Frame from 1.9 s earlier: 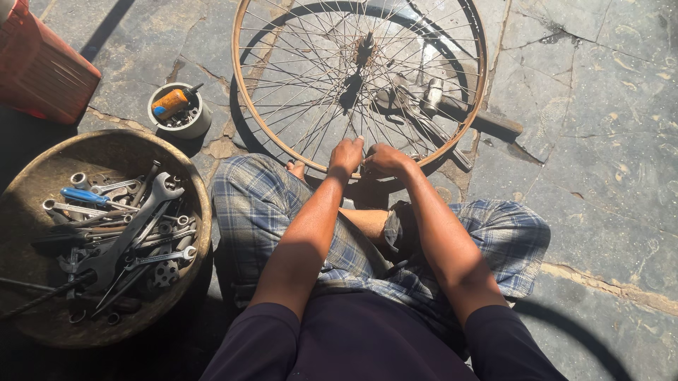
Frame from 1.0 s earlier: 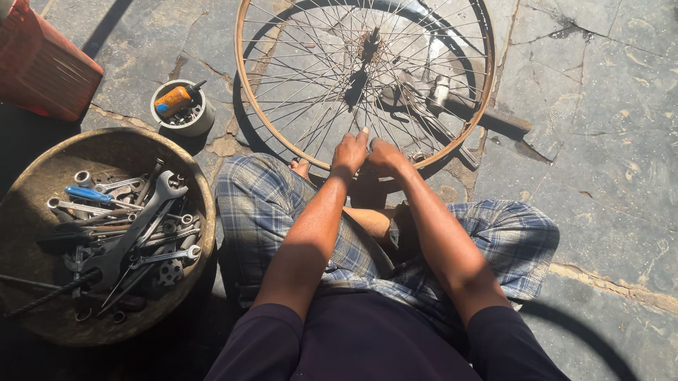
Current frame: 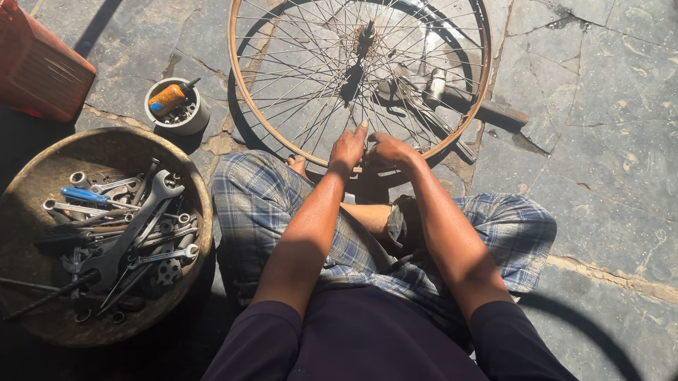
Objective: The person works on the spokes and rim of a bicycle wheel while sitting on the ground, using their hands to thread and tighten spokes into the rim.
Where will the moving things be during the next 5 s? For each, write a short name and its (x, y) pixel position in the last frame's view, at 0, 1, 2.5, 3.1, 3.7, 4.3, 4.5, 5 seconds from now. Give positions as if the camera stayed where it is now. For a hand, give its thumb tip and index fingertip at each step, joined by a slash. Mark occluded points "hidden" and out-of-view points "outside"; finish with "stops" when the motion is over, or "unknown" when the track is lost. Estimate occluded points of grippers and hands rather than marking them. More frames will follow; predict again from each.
rusty spoked bicycle wheel: (360, 49) (365, 55) (363, 67) (365, 103) (359, 108) (358, 77) (357, 53) (360, 52)
left hand: (363, 125)/(358, 145) (373, 133)/(364, 147) (374, 129)/(363, 142) (366, 120)/(361, 137) (361, 146)/(365, 145) (366, 154)/(367, 148) (373, 157)/(370, 159) (383, 155)/(369, 156)
right hand: (368, 155)/(370, 146) (373, 157)/(375, 157) (370, 153)/(371, 151) (371, 148)/(377, 140) (397, 130)/(401, 124) (377, 148)/(394, 128) (378, 145)/(384, 135) (384, 146)/(380, 141)

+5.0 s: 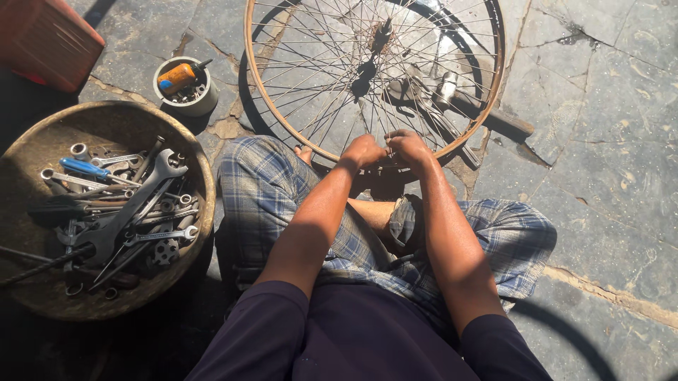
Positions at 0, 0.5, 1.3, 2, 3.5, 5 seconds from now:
rusty spoked bicycle wheel: (375, 47) (386, 53) (389, 50) (385, 47) (399, 57) (409, 62)
left hand: (387, 153)/(373, 153) (384, 150)/(381, 155) (397, 153)/(391, 152) (393, 146)/(385, 137) unknown
right hand: (390, 144)/(385, 139) (393, 145)/(392, 144) (395, 143)/(394, 145) (397, 135)/(395, 137) (421, 144)/(418, 144) (441, 155)/(447, 145)

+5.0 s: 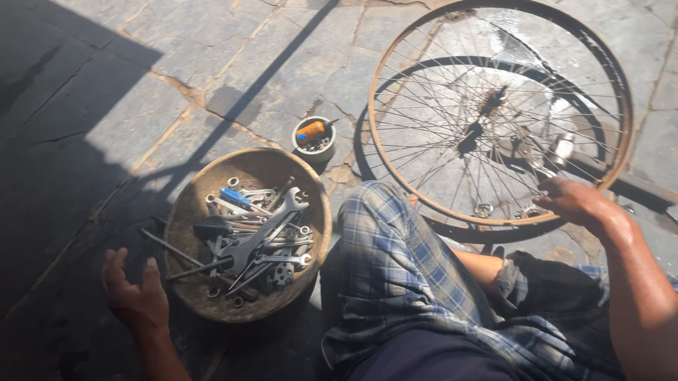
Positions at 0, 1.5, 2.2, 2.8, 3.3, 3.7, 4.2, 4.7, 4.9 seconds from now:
rusty spoked bicycle wheel: (498, 110) (462, 194) (478, 192) (480, 197) (476, 192) (473, 181) (472, 177) stops
left hand: (153, 263)/(128, 255) (462, 199)/(458, 194) (470, 215)/(477, 216) (483, 207)/(475, 200) (477, 219)/(484, 217) (500, 203)/(502, 205) (505, 201)/(509, 201) (499, 201)/(509, 200) (497, 203)/(508, 200)
right hand: (536, 203)/(543, 192) (513, 202)/(516, 193) (505, 201)/(500, 195) (510, 199)/(514, 196) (499, 234)/(493, 234) (508, 216)/(514, 215) (515, 212)/(521, 212) (516, 213)/(521, 216) (517, 209)/(522, 208)

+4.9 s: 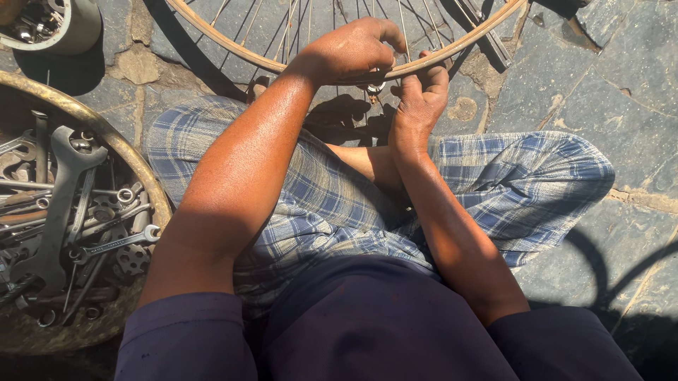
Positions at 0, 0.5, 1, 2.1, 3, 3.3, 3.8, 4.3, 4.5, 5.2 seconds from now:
rusty spoked bicycle wheel: (344, 11) (341, 4) (339, 3) (337, 3) outside outside outside outside outside outside
left hand: (382, 66)/(398, 53) (383, 60)/(400, 48) (383, 60)/(399, 51) (383, 63)/(400, 47) (386, 64)/(400, 48) (390, 64)/(401, 48) stops

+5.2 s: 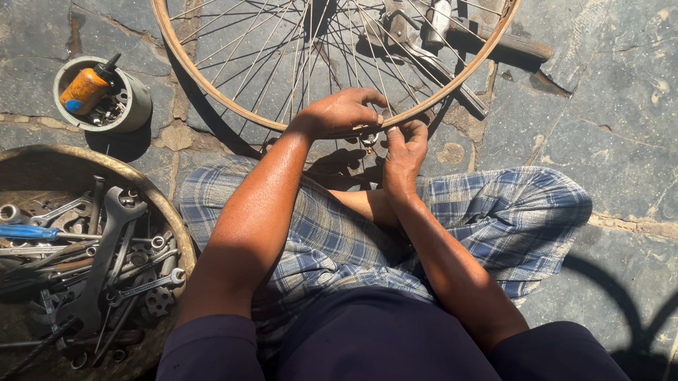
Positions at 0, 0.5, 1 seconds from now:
rusty spoked bicycle wheel: (331, 23) outside outside

